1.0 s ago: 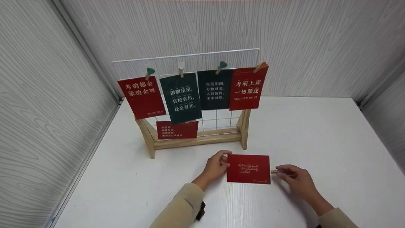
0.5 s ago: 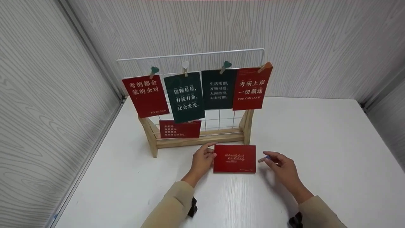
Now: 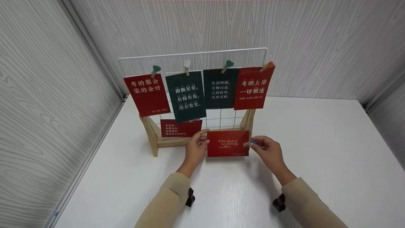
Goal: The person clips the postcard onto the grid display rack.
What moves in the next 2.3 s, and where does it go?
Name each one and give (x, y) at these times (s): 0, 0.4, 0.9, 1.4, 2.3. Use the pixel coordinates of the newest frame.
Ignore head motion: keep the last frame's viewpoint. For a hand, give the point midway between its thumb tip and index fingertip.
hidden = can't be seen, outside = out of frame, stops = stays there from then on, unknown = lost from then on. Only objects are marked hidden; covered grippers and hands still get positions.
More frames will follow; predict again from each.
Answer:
red postcard with cursive text: (228, 144) (226, 136) (224, 131) (222, 129) (222, 124)
small wooden clothespin with blue heart: (250, 144) (240, 130) (230, 119) (226, 115) (223, 115)
left hand: (206, 132) (205, 125) (205, 120) stops
right hand: (247, 139) (239, 126) (230, 114) (226, 110) (223, 109)

